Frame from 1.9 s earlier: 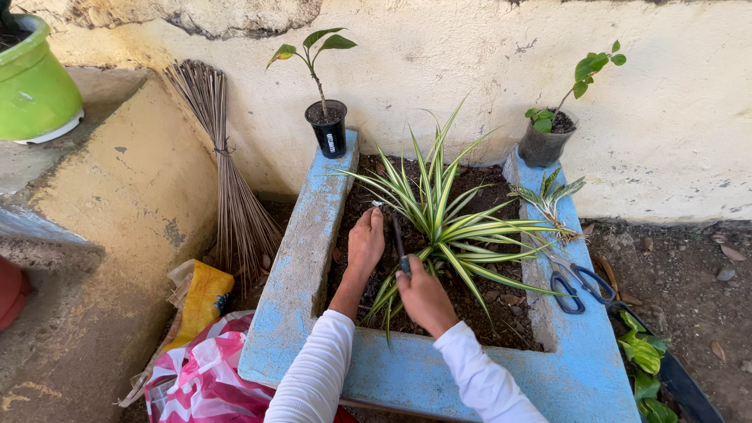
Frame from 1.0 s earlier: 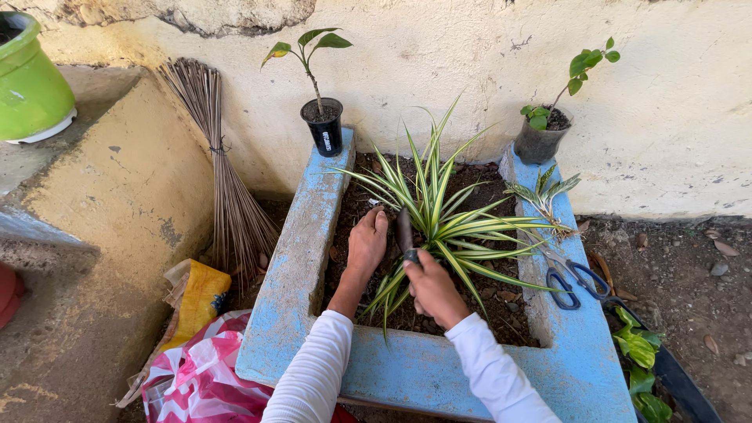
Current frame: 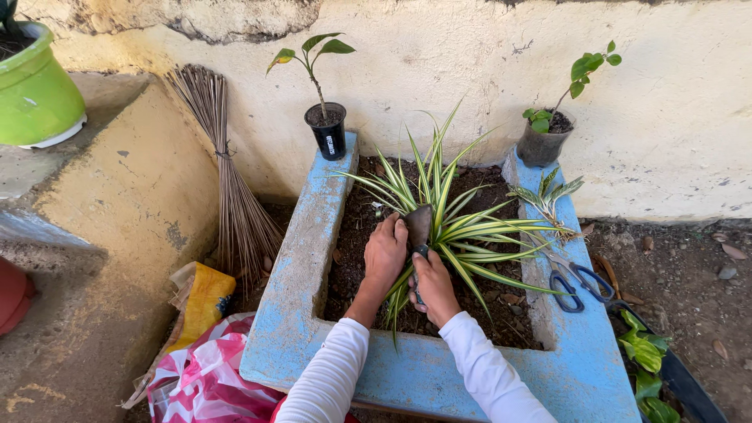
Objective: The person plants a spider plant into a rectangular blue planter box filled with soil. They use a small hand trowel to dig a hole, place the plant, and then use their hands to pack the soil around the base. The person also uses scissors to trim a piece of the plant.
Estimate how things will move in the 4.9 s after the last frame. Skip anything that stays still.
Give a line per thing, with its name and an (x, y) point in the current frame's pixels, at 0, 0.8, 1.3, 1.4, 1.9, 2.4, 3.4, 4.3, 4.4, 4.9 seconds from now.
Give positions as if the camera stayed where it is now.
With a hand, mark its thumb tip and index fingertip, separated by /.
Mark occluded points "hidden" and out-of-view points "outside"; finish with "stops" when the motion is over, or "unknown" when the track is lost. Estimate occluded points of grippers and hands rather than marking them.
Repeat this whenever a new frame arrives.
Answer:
small hand trowel: (419, 239) (416, 223) (426, 215) (405, 245) (403, 246) (401, 253) (410, 230) (415, 214) (424, 206) (415, 222)
left hand: (400, 220)/(396, 213) (381, 209)/(379, 205) (383, 208)/(380, 206) (384, 210)/(381, 209) (386, 209)/(377, 216) (387, 211)/(376, 217) (391, 216)/(386, 219) (390, 211)/(386, 211) (390, 211)/(387, 213) (403, 253)/(393, 210)
right hand: (414, 255)/(410, 256) (412, 252)/(423, 246) (413, 257)/(428, 239) (399, 275)/(412, 262) (400, 272)/(413, 265) (394, 280)/(407, 276) (403, 268)/(415, 266) (410, 252)/(424, 244) (415, 245)/(429, 232) (413, 261)/(429, 247)

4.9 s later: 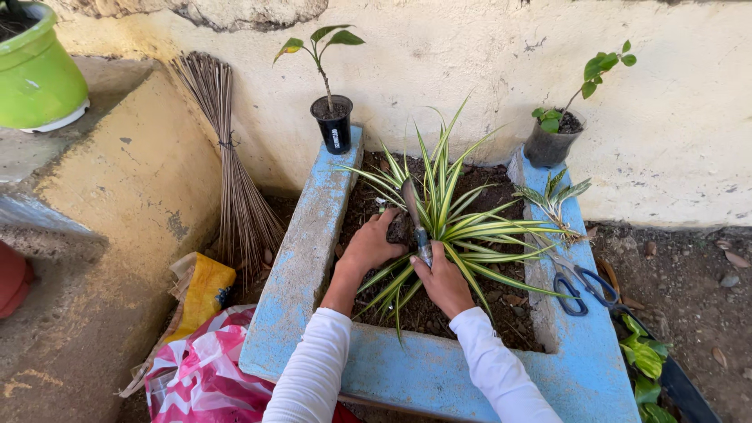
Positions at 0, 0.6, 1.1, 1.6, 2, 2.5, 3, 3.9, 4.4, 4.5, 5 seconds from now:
small hand trowel: (417, 221) (420, 214) (421, 209) (414, 220) (407, 218) (426, 232) (420, 222) (431, 214) (408, 250) (404, 259) (390, 258)
dark clump of soil: (398, 229) (402, 229) (398, 230) (390, 226) (380, 226) (377, 226) (336, 204) (332, 210) stops
left hand: (404, 252)/(395, 208) (402, 251)/(387, 223) (403, 252)/(386, 220) (398, 250)/(383, 223) (390, 249)/(383, 214) (385, 251)/(384, 218) (361, 214)/(328, 203) (417, 234)/(409, 224) (389, 223)/(393, 223) (381, 224)/(387, 223) (373, 219)/(386, 217)
right hand: (415, 260)/(431, 246) (418, 245)/(433, 237) (421, 247)/(435, 243) (417, 252)/(433, 247) (411, 256)/(425, 257) (436, 259)/(450, 256) (427, 253)/(441, 260) (438, 236)/(441, 235) (411, 274)/(418, 250) (408, 280)/(414, 256) (399, 287)/(405, 264)

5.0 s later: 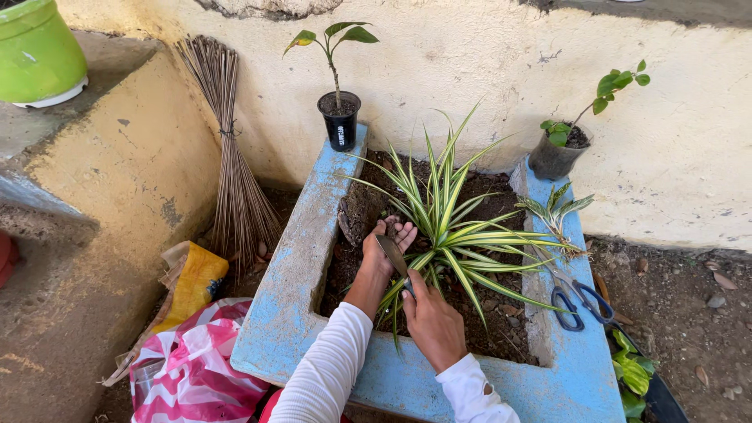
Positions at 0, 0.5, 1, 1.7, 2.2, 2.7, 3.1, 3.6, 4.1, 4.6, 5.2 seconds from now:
small hand trowel: (398, 263) (405, 257) (423, 259) (401, 261) (405, 260) (421, 259) (431, 258) (433, 266) (446, 266) (438, 240) (421, 226)
dark clump of soil: (357, 215) (357, 215) (357, 215) (357, 215) (357, 215) (357, 215) (357, 215) (386, 228) (379, 225) (378, 233) (390, 237)
left hand: (379, 220)/(393, 219) (389, 220)/(401, 220) (405, 221)/(416, 222) (382, 219)/(393, 218) (395, 221)/(401, 221) (410, 224)/(419, 224) (408, 226)/(413, 220) (396, 237)/(358, 222) (387, 224)/(359, 211) (384, 232)/(363, 205) (390, 253)/(380, 214)
right hand: (407, 293)/(414, 271) (407, 286)/(412, 270) (427, 269)/(420, 270) (409, 291)/(415, 270) (409, 288)/(415, 274) (423, 276)/(418, 274) (433, 271)/(438, 261) (439, 280)/(445, 268) (449, 277)/(456, 270) (435, 265)/(443, 247) (418, 256)/(431, 235)

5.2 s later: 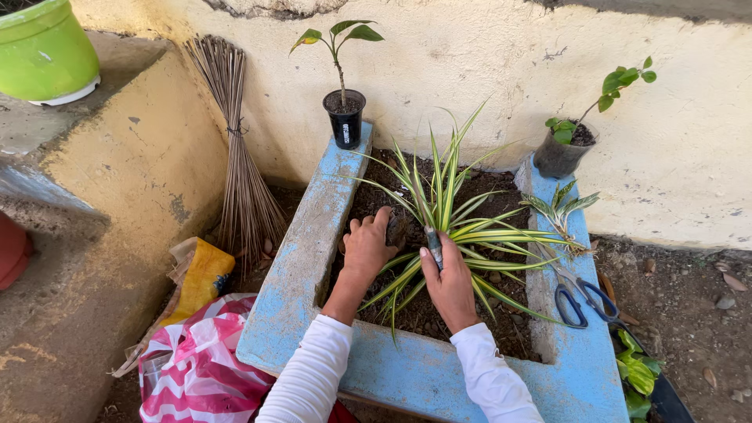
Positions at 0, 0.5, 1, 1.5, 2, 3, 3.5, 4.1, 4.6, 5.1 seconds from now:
small hand trowel: (428, 223) (444, 213) (439, 224) (441, 222) (445, 218) (445, 207) (432, 213) (429, 221) (422, 236) (432, 218)
dark clump of soil: (394, 230) (395, 224) (394, 222) (400, 221) (403, 223) (409, 222) (416, 223) stops
right hand: (424, 253)/(437, 232) (431, 250)/(448, 231) (426, 252)/(437, 236) (427, 251)/(439, 236) (430, 251)/(443, 235) (434, 248)/(446, 234) (428, 251)/(441, 236) (420, 254)/(429, 251) (417, 259)/(428, 258) (421, 252)/(431, 246)

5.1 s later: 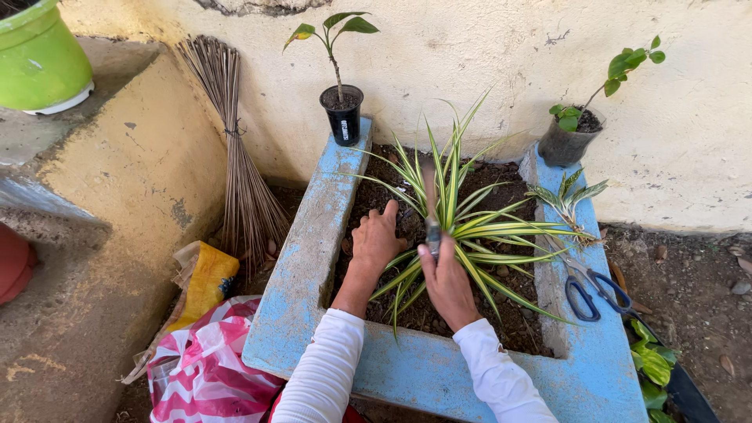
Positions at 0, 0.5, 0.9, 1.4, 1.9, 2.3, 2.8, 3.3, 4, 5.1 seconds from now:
small hand trowel: (431, 214) (426, 221) (440, 210) (432, 216) (425, 219) (420, 230) (421, 232) (421, 249) (422, 226) (430, 224)
right hand: (421, 248)/(431, 242) (418, 253)/(429, 254) (426, 246)/(440, 234) (423, 250)/(434, 246) (419, 253)/(425, 250) (411, 260)/(418, 267) (410, 263)/(418, 270) (415, 268)/(424, 275) (419, 258)/(433, 260) (426, 255)/(428, 265)

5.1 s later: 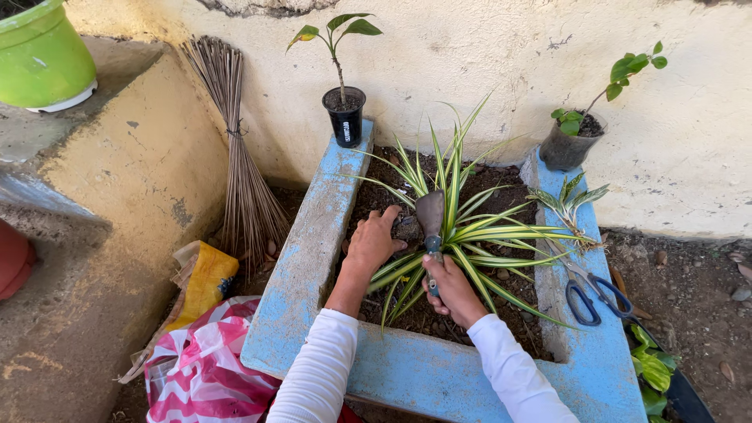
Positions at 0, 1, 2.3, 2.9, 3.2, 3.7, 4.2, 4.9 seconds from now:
small hand trowel: (431, 228) (430, 228) (441, 217) (434, 221) (434, 229) (431, 234) (431, 231) (445, 221)
right hand: (427, 259)/(429, 269) (424, 261)/(434, 271) (430, 256)/(441, 258) (426, 262)/(438, 263) (429, 256)/(436, 268) (427, 265)/(441, 268) (427, 262)/(439, 267) (433, 255)/(447, 254)

